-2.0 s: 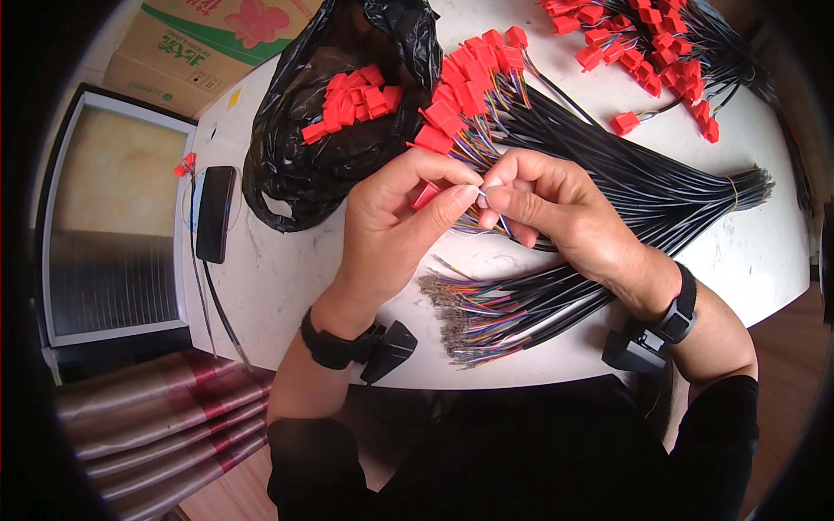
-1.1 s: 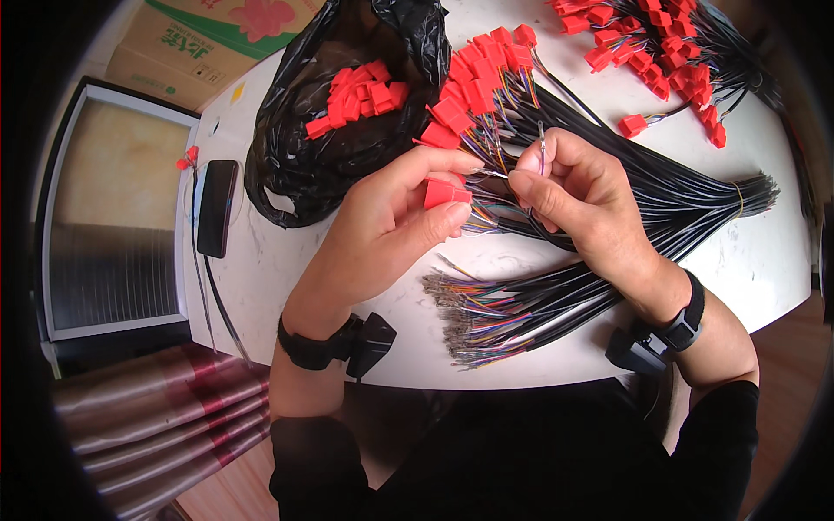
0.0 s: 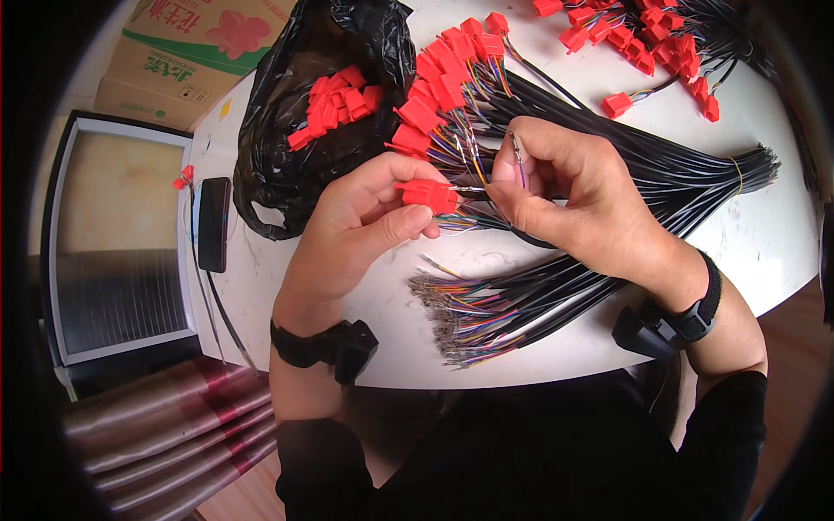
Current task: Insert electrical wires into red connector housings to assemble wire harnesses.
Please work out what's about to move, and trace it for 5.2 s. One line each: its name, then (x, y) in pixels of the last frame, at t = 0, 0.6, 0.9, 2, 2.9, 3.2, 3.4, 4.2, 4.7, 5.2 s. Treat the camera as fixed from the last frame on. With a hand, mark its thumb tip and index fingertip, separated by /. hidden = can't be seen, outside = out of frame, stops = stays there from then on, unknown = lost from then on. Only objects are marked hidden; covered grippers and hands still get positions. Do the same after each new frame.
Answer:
red connector housing: (429, 197) (431, 194) (432, 196) (428, 218) (439, 210) (429, 203) (450, 224) (411, 203) (402, 206) (412, 204)
black cable with colored wires: (513, 228) (517, 232) (516, 235) (500, 240) (493, 236) (498, 223) (496, 222) (492, 239) (494, 236) (495, 226)
left hand: (430, 210)/(436, 178) (430, 208)/(438, 179) (432, 211)/(440, 178) (421, 222)/(441, 209) (440, 228)/(450, 200) (436, 223)/(437, 189) (442, 227)/(449, 195) (451, 211)/(453, 199) (446, 203)/(448, 200) (423, 212)/(432, 178)
right hand: (502, 186)/(521, 190) (510, 194)/(530, 188) (509, 196)/(526, 189) (508, 222)/(507, 205) (498, 215)/(503, 213) (489, 190)/(485, 189) (489, 173)/(481, 182) (484, 214)/(485, 210) (477, 213)/(475, 216) (496, 205)/(497, 201)

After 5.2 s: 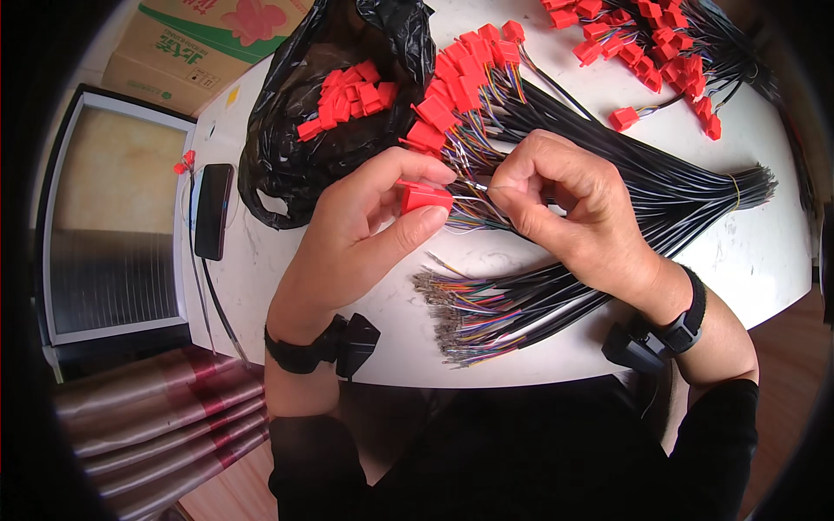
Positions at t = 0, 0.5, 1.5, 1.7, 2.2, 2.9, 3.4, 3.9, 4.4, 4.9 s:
red connector housing: (425, 198) (433, 196) (443, 221) (452, 224) (440, 189) (447, 202) (445, 209) (445, 203) stops
black cable with colored wires: (506, 225) (508, 234) (507, 236) (505, 239) (512, 230) (504, 235) (488, 241) (506, 240) (508, 230) (499, 234)
left hand: (436, 207)/(446, 175) (428, 221)/(444, 180) (436, 226)/(454, 197) (453, 228)/(469, 203) (443, 208)/(451, 169) (449, 206)/(461, 181) (444, 204)/(461, 192) (445, 202)/(456, 188) (441, 196)/(447, 176) (441, 195)/(452, 178)
right hand: (508, 204)/(509, 201) (519, 205)/(519, 205) (520, 213)/(513, 197) (515, 219)/(508, 202) (523, 211)/(515, 192) (521, 222)/(516, 209) (510, 240)/(497, 224) (502, 221)/(509, 212) (503, 209)/(507, 206) (507, 215)/(505, 207)

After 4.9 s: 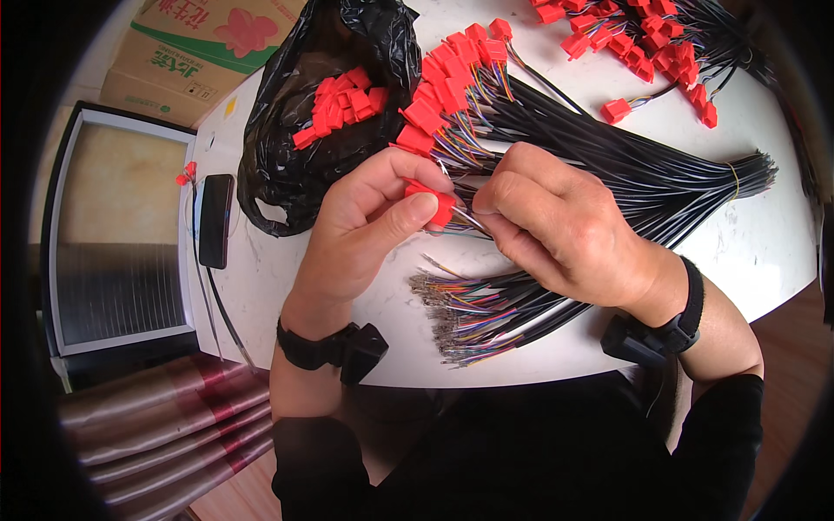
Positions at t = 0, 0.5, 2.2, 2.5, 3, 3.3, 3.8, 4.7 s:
red connector housing: (434, 203) (438, 208) (434, 187) (429, 199) (428, 206) (429, 209) (433, 213) (407, 208)
black cable with colored wires: (490, 234) (489, 236) (494, 229) (505, 232) (508, 234) (506, 232) (506, 242) (510, 240)
left hand: (430, 198)/(442, 181) (436, 210)/(446, 189) (440, 203)/(441, 164) (430, 223)/(429, 172) (431, 230)/(429, 178) (435, 239)/(431, 180) (437, 238)/(436, 185) (437, 204)/(439, 178)
right hand: (497, 215)/(494, 208) (497, 223)/(496, 211) (489, 187)/(487, 189) (484, 199)/(472, 202) (483, 196)/(473, 200) (485, 199)/(478, 197) (477, 223)/(474, 214) (488, 185)/(475, 194)

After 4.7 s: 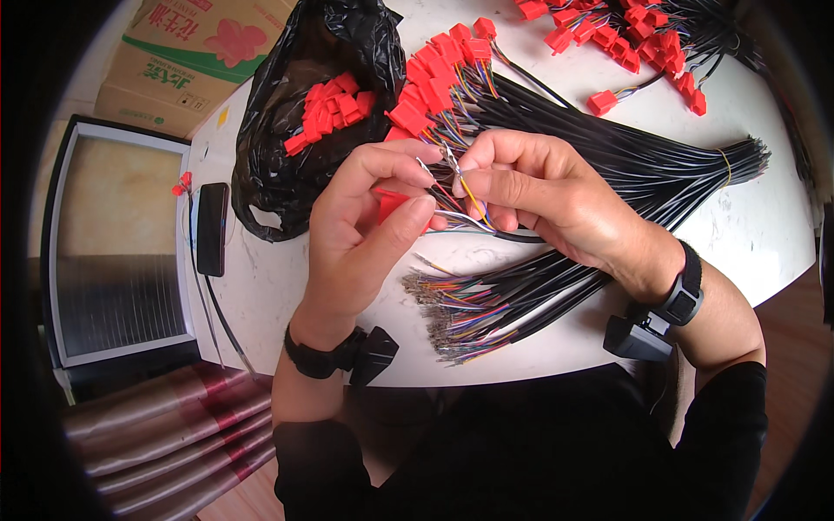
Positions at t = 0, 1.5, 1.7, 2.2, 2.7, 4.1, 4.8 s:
red connector housing: (395, 206) (391, 199) (404, 187) (406, 197) (398, 203) (419, 189) (415, 181)
left hand: (424, 201)/(425, 175) (429, 197)/(418, 152) (429, 201)/(410, 146) (428, 206)/(416, 161) (428, 195)/(429, 186) (430, 196)/(426, 168) (425, 197)/(416, 154)
right hand: (473, 179)/(461, 189) (469, 180)/(467, 189) (477, 170)/(468, 186) (472, 184)/(473, 194) (465, 194)/(467, 199) (476, 181)/(482, 188) (484, 194)/(487, 200)

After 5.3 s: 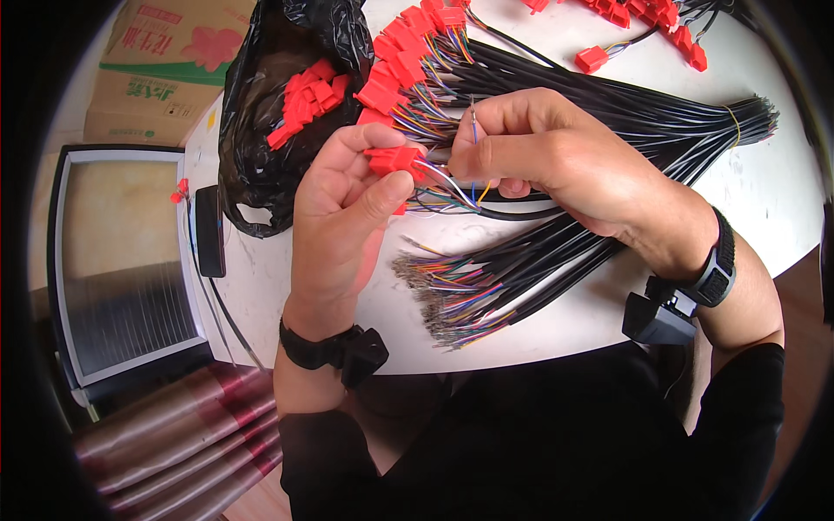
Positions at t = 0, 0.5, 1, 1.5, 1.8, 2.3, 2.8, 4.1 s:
red connector housing: (396, 162) (408, 167) (415, 169) (397, 167) (402, 170) (390, 163) (391, 165) (394, 176)
black cable with colored wires: (482, 211) (486, 222) (491, 229) (482, 221) (483, 221) (481, 206) (482, 210) (482, 217)
left hand: (403, 176)/(394, 131) (408, 177)/(413, 141) (413, 174)/(417, 144) (400, 172)/(400, 143) (411, 178)/(410, 147) (401, 171)/(397, 143) (402, 173)/(398, 144) (395, 201)/(378, 161)
right hand: (460, 164)/(462, 182) (461, 169)/(462, 190) (458, 170)/(459, 189) (446, 168)/(451, 177) (446, 173)/(453, 184) (455, 137)/(455, 138) (453, 141)/(452, 148) (442, 160)/(449, 169)

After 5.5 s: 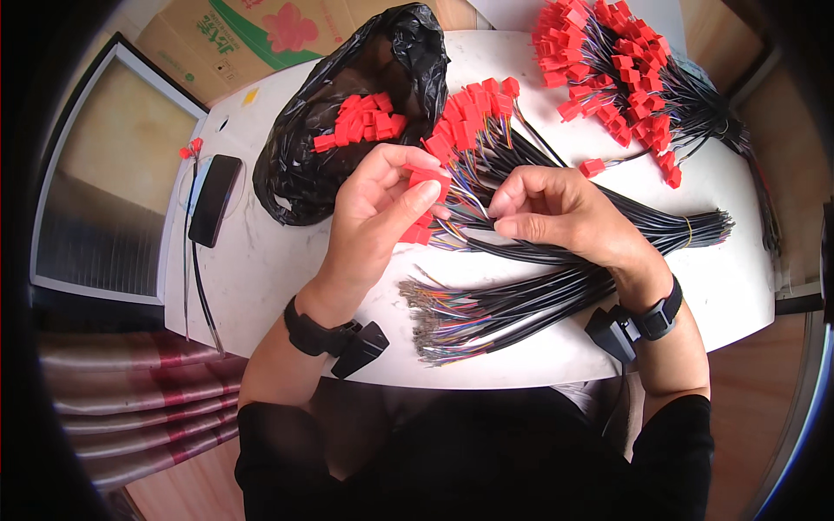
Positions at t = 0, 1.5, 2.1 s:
red connector housing: (429, 184) (489, 99) (498, 106)
black cable with colored wires: (498, 228) (534, 155) (536, 155)
left hand: (433, 183)/(434, 164) (439, 195)/(449, 172) (555, 211)/(568, 211)
right hand: (505, 224)/(499, 216) (530, 160)/(527, 175) (538, 156)/(530, 179)

